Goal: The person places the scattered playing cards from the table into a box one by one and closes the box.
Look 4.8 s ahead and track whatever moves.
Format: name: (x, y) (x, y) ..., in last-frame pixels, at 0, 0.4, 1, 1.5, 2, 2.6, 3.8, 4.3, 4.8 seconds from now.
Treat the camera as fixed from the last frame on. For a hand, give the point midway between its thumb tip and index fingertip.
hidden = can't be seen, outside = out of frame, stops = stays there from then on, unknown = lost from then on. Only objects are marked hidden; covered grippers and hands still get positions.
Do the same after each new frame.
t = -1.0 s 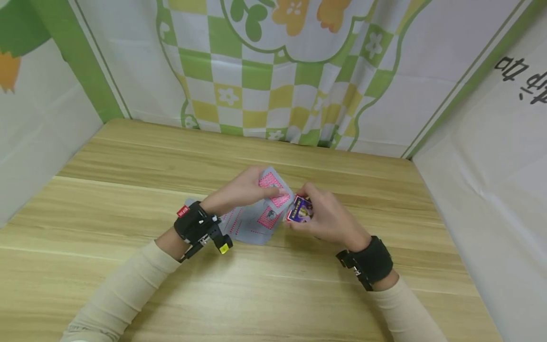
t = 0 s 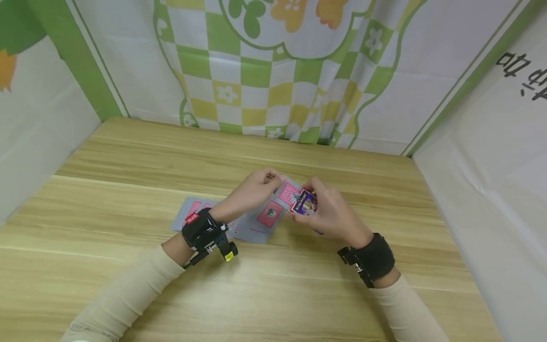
pink-backed playing card: (271, 214) (271, 214) (271, 214) (271, 213) (268, 216) (264, 210) (287, 194) (296, 196) hidden
left hand: (277, 182) (279, 194) (280, 195) (271, 205) (265, 211) (263, 209) (281, 187) (276, 184) (284, 196)

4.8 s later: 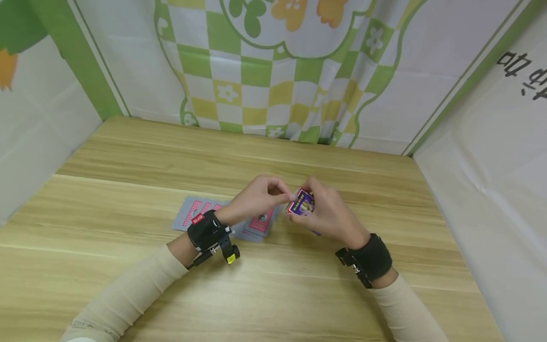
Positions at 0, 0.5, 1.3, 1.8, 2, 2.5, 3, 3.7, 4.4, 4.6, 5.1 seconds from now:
pink-backed playing card: (262, 218) (262, 217) (258, 222) (266, 194) (267, 192) (278, 191) (286, 197) (300, 205) hidden hidden hidden
left hand: (284, 195) (264, 210) (262, 215) (262, 189) (263, 189) (273, 186) (279, 193) (280, 194) (272, 204) (270, 212) (263, 216)

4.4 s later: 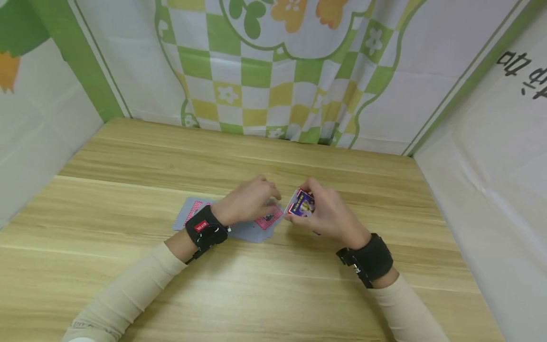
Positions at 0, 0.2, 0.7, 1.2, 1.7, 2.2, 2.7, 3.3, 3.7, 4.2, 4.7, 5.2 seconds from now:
pink-backed playing card: (268, 217) (270, 216) (260, 219) (263, 190) (275, 190) (286, 196) (294, 198) hidden hidden hidden hidden hidden
pink-backed playing card: hidden hidden hidden (269, 208) (269, 208) (269, 208) (269, 208) (269, 208) (269, 208) (266, 212) (264, 201) (271, 193)
left hand: (272, 204) (270, 212) (263, 216) (261, 186) (272, 186) (280, 192) (275, 185) (281, 197) (261, 203) (259, 211) (259, 203) (265, 193)

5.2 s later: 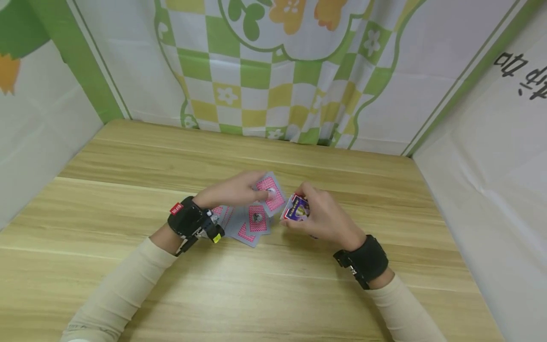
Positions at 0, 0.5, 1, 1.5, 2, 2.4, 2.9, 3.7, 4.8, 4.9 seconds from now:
pink-backed playing card: (270, 194) (275, 189) (283, 190) (294, 197) hidden hidden hidden hidden hidden hidden
pink-backed playing card: (257, 219) (257, 219) (257, 219) (257, 219) (257, 219) (257, 217) (257, 217) (265, 187) (280, 193) (283, 196)
left hand: (264, 193) (269, 188) (278, 191) (274, 187) (279, 200) (255, 207) (252, 213) (259, 186) (275, 193) (280, 196)

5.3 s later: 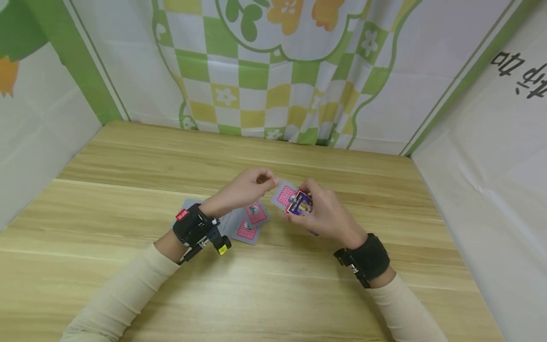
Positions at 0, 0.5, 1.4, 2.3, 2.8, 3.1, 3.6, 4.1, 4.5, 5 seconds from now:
pink-backed playing card: (255, 211) (255, 211) (256, 209) (257, 193) (270, 195) (276, 192) (289, 201) (293, 205) hidden hidden
left hand: (272, 184) (280, 203) (246, 210) (251, 195) (267, 194) (272, 192) (277, 195) (274, 198) (274, 203) (249, 213)

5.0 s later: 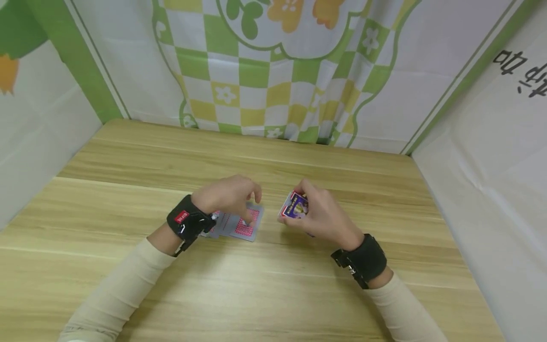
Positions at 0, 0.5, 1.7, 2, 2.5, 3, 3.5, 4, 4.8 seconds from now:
pink-backed playing card: (246, 222) (246, 221) (266, 191) (274, 190) (278, 188) (290, 196) (295, 202) hidden hidden
left hand: (249, 212) (244, 216) (263, 190) (271, 187) (274, 185) (279, 192) (276, 192) (275, 202) (247, 209)

